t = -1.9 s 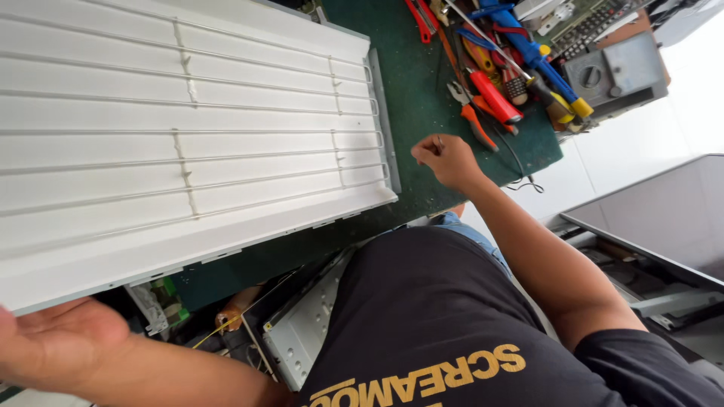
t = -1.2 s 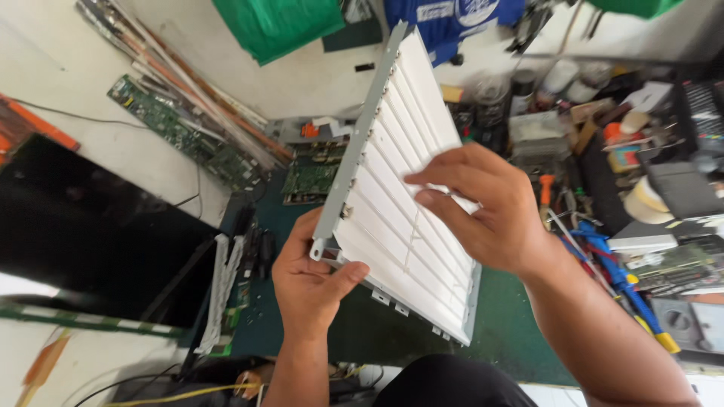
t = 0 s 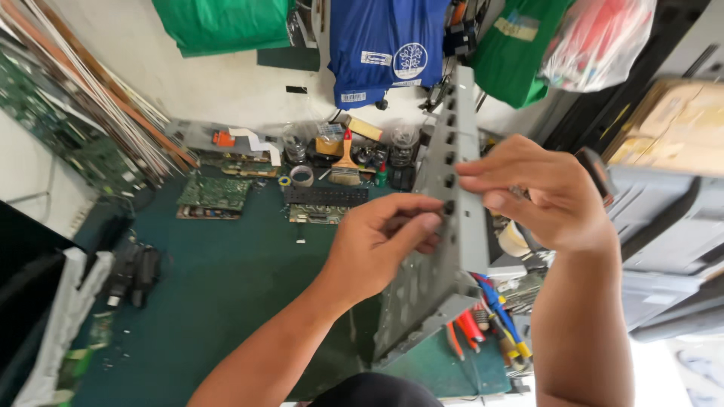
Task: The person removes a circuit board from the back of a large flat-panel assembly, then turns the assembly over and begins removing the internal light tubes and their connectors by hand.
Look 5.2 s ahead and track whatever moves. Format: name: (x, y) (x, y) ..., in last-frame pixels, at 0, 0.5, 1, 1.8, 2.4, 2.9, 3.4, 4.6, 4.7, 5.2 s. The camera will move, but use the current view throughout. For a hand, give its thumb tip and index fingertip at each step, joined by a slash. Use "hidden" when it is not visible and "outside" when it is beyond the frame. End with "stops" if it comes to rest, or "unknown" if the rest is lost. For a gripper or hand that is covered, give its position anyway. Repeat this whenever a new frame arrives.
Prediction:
white backlight panel with metal frame: (436, 226) (420, 226) (425, 220) (426, 218) (422, 211) (399, 225) (393, 233) (344, 219) (346, 219) (360, 218)
U-shaped glass light tube: (379, 268) (379, 268) (379, 268) (379, 268) (379, 268) (379, 268) (379, 268) (340, 269) (342, 270) (349, 271)
thin metal hand tool: hidden hidden hidden hidden hidden hidden (347, 176) (372, 289) stops
small black tube connector: (449, 208) (446, 210) (447, 209) (447, 209) (376, 201) (321, 194) stops
left hand: (433, 228)/(444, 214) (446, 226)/(449, 219) (446, 225)/(450, 222) (444, 225)/(448, 218) (415, 210)/(425, 209) (298, 225)/(345, 210) (336, 253)/(326, 214) (273, 261)/(243, 229) (276, 263)/(250, 230) (300, 262)/(276, 233)
right hand: (487, 205)/(471, 188) (497, 215)/(479, 195) (499, 211)/(479, 196) (497, 212)/(478, 197) (462, 202)/(442, 178) (374, 189)/(357, 174) (339, 188)/(326, 174) (347, 282)/(348, 275) stops

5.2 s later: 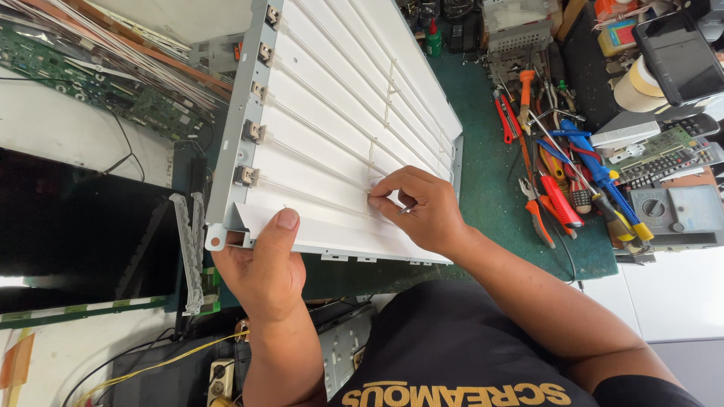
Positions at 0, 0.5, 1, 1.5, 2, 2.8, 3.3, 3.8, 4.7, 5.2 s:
white backlight panel with metal frame: (356, 136) (360, 135) (359, 139) (359, 140) (364, 140) (364, 139) (364, 148) (359, 152) (364, 152) (370, 152)
thin metal hand tool: (407, 209) (406, 208) (422, 202) (418, 234) (409, 246) (453, 230) (470, 224) (451, 231) (450, 233) (449, 239)
left hand: (292, 211)/(251, 185) (293, 215)/(241, 181) (285, 226)/(227, 188) (290, 227)/(230, 193) (306, 219)/(238, 181) (297, 215)/(224, 178) (256, 228)/(227, 204) (254, 234)/(221, 217) (261, 237)/(237, 215) (263, 232)/(230, 190)
right hand: (378, 203)/(375, 199) (378, 204)/(377, 202) (392, 199)/(392, 194) (386, 227)/(385, 220) (374, 288)/(384, 225) (414, 242)/(425, 215) (454, 229)/(452, 224) (437, 235)/(437, 234) (437, 239)/(438, 238) (438, 244)/(433, 240)

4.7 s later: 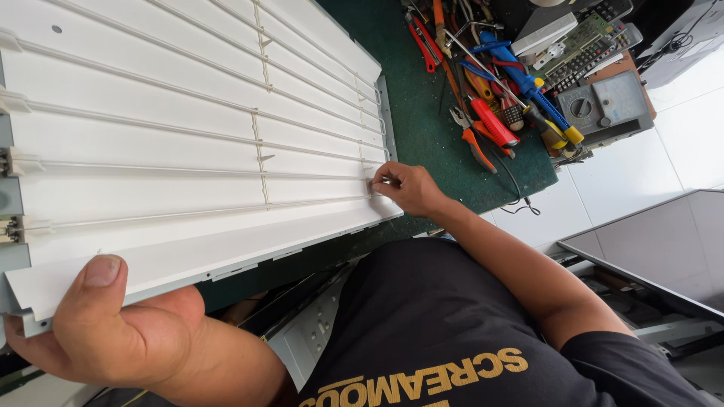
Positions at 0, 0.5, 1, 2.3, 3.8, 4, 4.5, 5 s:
white backlight panel with metal frame: (221, 130) (227, 129) (230, 130) (229, 130) (208, 141) (206, 143) (208, 145) (145, 153)
U-shaped glass light tube: (258, 190) (261, 187) (263, 187) (263, 186) (251, 190) (254, 189) (253, 193) (210, 220)
thin metal hand tool: (389, 182) (390, 189) (391, 186) (390, 199) (392, 173) (388, 173) (389, 178) (364, 168)
small black tube connector: (10, 230) (10, 230) (10, 230) hidden (13, 229) (15, 223) (14, 230) outside
small black tube connector: (3, 162) hidden hidden hidden (7, 159) (9, 152) (10, 160) outside
left hand: (99, 281)/(49, 265) (101, 275)/(7, 241) (106, 275)/(10, 258) (99, 274)/(23, 241) (103, 270)/(11, 230) (103, 269)/(13, 241) (107, 274)/outside (152, 238)/(51, 201)
right hand: (377, 193)/(378, 191) (379, 197)/(374, 194) (382, 192)/(376, 190) (377, 210)/(380, 204) (381, 181)/(379, 176) (377, 180)/(375, 177) (375, 185)/(373, 183) (342, 181)/(342, 170)

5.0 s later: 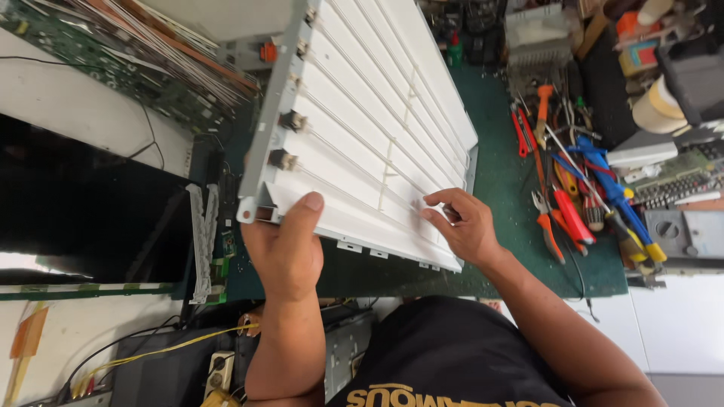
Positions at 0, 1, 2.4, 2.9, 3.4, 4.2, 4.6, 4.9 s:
white backlight panel with metal frame: (373, 136) (361, 133) (385, 210) (391, 210) stops
U-shaped glass light tube: (379, 194) (390, 173) (572, 94) (519, 44) (496, 63) outside (435, 132) (363, 89)
thin metal hand tool: (449, 213) (448, 199) hidden (582, 29) (578, 54) hidden hidden hidden
small black tube connector: (282, 159) (275, 146) hidden outside outside (355, 164) (400, 238) (437, 235)
small black tube connector: (293, 121) (329, 91) hidden outside outside (383, 106) (425, 238) (471, 229)
left hand: (317, 198)/(273, 151) (291, 194)/(258, 136) (285, 278)/(286, 267) unknown
right hand: (426, 218)/(430, 208) (431, 201)/(432, 199) (591, 137)/(592, 139) (552, 62)/(544, 58) (547, 80)/(539, 87) (437, 139)/(455, 136) (429, 63)/(442, 79) (579, 176)/(584, 161)

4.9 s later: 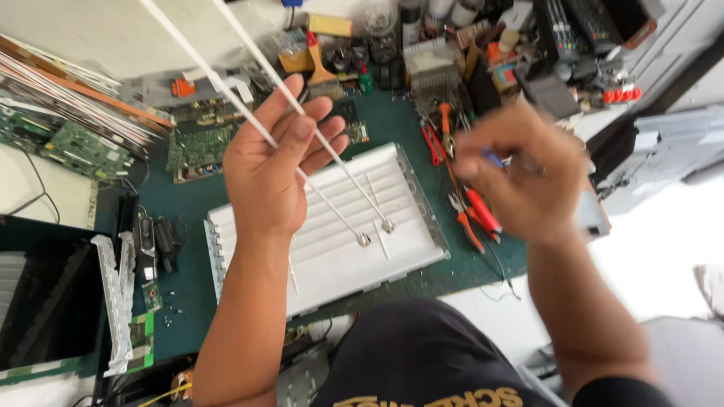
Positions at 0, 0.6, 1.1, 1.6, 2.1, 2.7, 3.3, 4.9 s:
U-shaped glass light tube: (271, 113) (255, 114) (255, 118) (249, 122) (243, 119) (252, 113) (258, 122) (227, 208)
thin metal hand tool: hidden (515, 256) (538, 257) (548, 253) (536, 229) (495, 233) (479, 243) (474, 227)
small black tube connector: (364, 240) (438, 241) (448, 241) (450, 230) (444, 219) (439, 203) (441, 207) hidden
small black tube connector: (387, 226) (467, 212) (477, 211) (487, 209) (491, 205) (464, 208) hidden hidden
left hand: (307, 130)/(296, 90) (282, 114)/(257, 86) (286, 117)/(260, 97) (280, 114)/(250, 97) (281, 112)/(247, 97) (301, 115)/(269, 97) (267, 135)/(269, 106) (237, 214)/(237, 199)
right hand: (453, 166)/(456, 154) (447, 231)/(469, 207) (464, 225)/(484, 203) (471, 227)/(492, 204) (476, 216)/(492, 200) (442, 231)/(451, 198) (435, 224)/(445, 209) (461, 235)/(464, 227)

